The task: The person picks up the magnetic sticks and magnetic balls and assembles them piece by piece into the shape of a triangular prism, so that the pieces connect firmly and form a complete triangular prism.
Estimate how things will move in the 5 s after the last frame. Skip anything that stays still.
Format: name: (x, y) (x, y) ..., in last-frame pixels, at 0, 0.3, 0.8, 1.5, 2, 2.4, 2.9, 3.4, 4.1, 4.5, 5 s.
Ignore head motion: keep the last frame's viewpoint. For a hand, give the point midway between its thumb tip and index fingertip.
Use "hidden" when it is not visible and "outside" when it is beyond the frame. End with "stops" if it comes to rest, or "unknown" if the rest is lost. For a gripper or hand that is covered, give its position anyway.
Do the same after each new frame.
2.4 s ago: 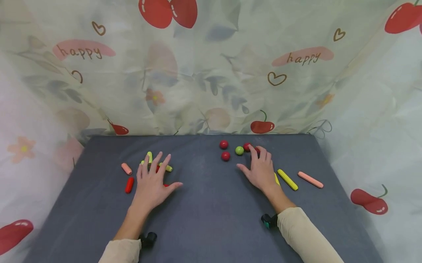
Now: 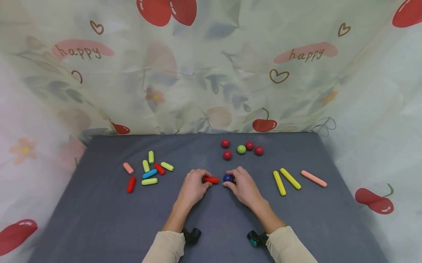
short red magnetic stick: (211, 180) (214, 180) (222, 180) stops
red magnetic ball: (228, 155) (228, 155) (228, 155) (228, 154) (216, 166) (208, 176) (210, 179) stops
short lime green magnetic stick: (167, 166) (167, 166) (167, 166) (167, 166) (167, 166) (167, 166) (167, 166) (167, 166) (181, 166) (205, 161) (211, 167)
left hand: (212, 179) (216, 180) (219, 160) (228, 154) (218, 164) (210, 174) (212, 177) (175, 163) (187, 162) (208, 157) (215, 161)

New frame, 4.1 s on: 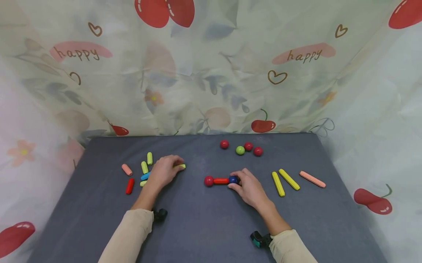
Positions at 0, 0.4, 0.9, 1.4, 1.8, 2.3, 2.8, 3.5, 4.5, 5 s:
short red magnetic stick: (221, 181) (221, 181) (221, 181) (221, 181) (221, 181) (221, 181) (221, 181) (217, 184) (211, 166) (211, 166)
dark blue magnetic ball: (233, 180) (233, 179) (233, 180) (233, 180) (230, 177) (231, 181) (231, 181) (230, 187) (206, 178) (206, 178)
red magnetic ball: (209, 181) (209, 181) (209, 181) (208, 181) (207, 181) (207, 181) (207, 182) (206, 180) (213, 158) (213, 158)
short lime green magnetic stick: (180, 167) (203, 162) (210, 168) (211, 170) (210, 170) (210, 170) (210, 170) (215, 171) (221, 166) (221, 166)
red magnetic ball: (224, 145) (224, 145) (224, 145) (224, 145) (224, 145) (222, 145) (222, 155) (222, 163) (229, 174) (229, 174)
left hand: (186, 163) (207, 158) (214, 162) (214, 170) (210, 175) (211, 178) (211, 178) (209, 176) (191, 172) (163, 168)
right hand: (229, 179) (229, 179) (229, 179) (229, 179) (226, 173) (221, 145) (220, 153) (220, 162) (227, 173) (227, 173)

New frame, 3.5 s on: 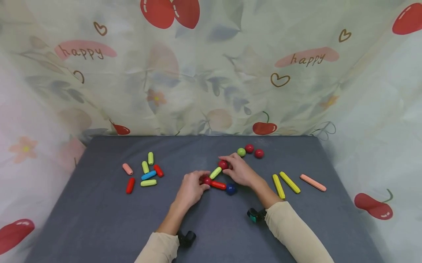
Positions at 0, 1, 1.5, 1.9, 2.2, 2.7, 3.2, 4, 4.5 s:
short red magnetic stick: (218, 186) (212, 167) stops
dark blue magnetic ball: (231, 188) (207, 179) stops
red magnetic ball: (206, 181) (214, 159) stops
red magnetic ball: (224, 164) (230, 175) stops
short red magnetic stick: (158, 170) (158, 170) (159, 170) (190, 168) (214, 170) (218, 177) stops
short lime green magnetic stick: (148, 183) (148, 183) (148, 183) (148, 183) (148, 183) (148, 183) (148, 183) (150, 182) (182, 175)
left hand: (210, 177) (192, 172) (164, 169) (191, 169) (213, 171) (216, 177) (216, 176) (157, 179) (183, 172)
right hand: (221, 163) (228, 174) stops

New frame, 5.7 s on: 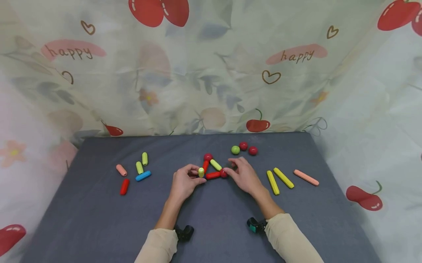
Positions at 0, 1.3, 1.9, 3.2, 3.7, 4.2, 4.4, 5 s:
red magnetic ball: (208, 157) (208, 157) (208, 157) (222, 167) stops
short lime green magnetic stick: (216, 164) (216, 164) (216, 164) (213, 173) (209, 171) stops
red magnetic ball: (224, 173) hidden hidden (203, 179) (199, 176) stops
short red magnetic stick: (213, 175) (213, 175) (213, 175) (202, 169) (201, 163) stops
short lime green magnetic stick: (201, 172) (201, 172) (202, 174) (202, 153) stops
lime green magnetic ball: (235, 150) (206, 161) (202, 166) (203, 147) stops
short blue magnetic stick: (143, 175) (143, 175) (143, 175) (143, 175) (145, 176) (147, 176) (149, 174) (182, 167)
left hand: (204, 173) (204, 173) (203, 173) (203, 177) (165, 165) (151, 173) (153, 171) (186, 166)
right hand: (226, 163) (204, 160) (207, 160) (219, 165) stops

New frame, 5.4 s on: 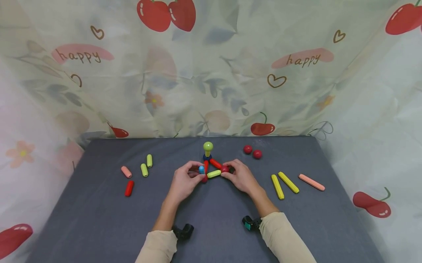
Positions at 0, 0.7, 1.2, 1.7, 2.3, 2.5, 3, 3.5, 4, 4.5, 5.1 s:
short red magnetic stick: (216, 164) (216, 164) (216, 164) (216, 164) (215, 164) (215, 164) (215, 164) (210, 160) stops
dark blue magnetic ball: (207, 158) (207, 158) (207, 158) (207, 158) (207, 158) (207, 158) (206, 159) (200, 167) hidden hidden hidden
red magnetic ball: (225, 169) (225, 170) (225, 170) (225, 170) (225, 170) (225, 169) (224, 169) (219, 156) (213, 153) stops
short lime green magnetic stick: (214, 174) (214, 174) (214, 174) (214, 174) (214, 174) (214, 174) (214, 174) (218, 166) (218, 161) stops
red magnetic ball: (204, 179) hidden hidden hidden hidden hidden hidden (220, 176) (224, 171) stops
short red magnetic stick: (206, 166) (206, 166) (206, 166) (206, 166) (206, 166) (206, 167) (208, 169) (210, 171) stops
short lime green magnetic stick: (207, 153) (207, 153) (207, 153) (207, 153) (207, 153) (207, 153) (206, 154) (201, 160) (201, 164) stops
lime green magnetic ball: (208, 147) (208, 147) (208, 147) (208, 147) (208, 147) (208, 147) (207, 147) (201, 154) (202, 157) stops
short blue magnetic stick: (201, 170) (203, 172) (203, 173) (203, 173) (203, 173) (203, 174) (205, 175) (221, 171) (224, 166) stops
red magnetic ball: (257, 154) (257, 154) (257, 154) (247, 151) (210, 161) (205, 166) (206, 168) (223, 164) (226, 158) stops
long yellow magnetic stick: (278, 186) (278, 186) (278, 186) (278, 186) (278, 186) (278, 186) (278, 186) (278, 186) (278, 186) (278, 186) (268, 182)
right hand: (222, 168) (228, 161) (253, 151) (243, 150) (209, 161) (204, 166) (221, 166) (225, 167) (223, 170) (234, 166) (264, 176)

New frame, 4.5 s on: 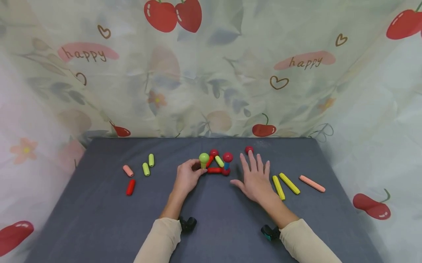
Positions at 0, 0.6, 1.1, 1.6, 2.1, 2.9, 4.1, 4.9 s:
long yellow magnetic stick: (279, 188) (270, 183) (262, 179) (238, 148) (220, 147) (217, 162) stops
left hand: (206, 164) (206, 166) (206, 166) (206, 166) (206, 166) (206, 166) (206, 166) (158, 157)
right hand: (236, 166) (265, 177) (258, 173) (235, 146) (218, 146) (214, 160) (221, 164) (222, 166)

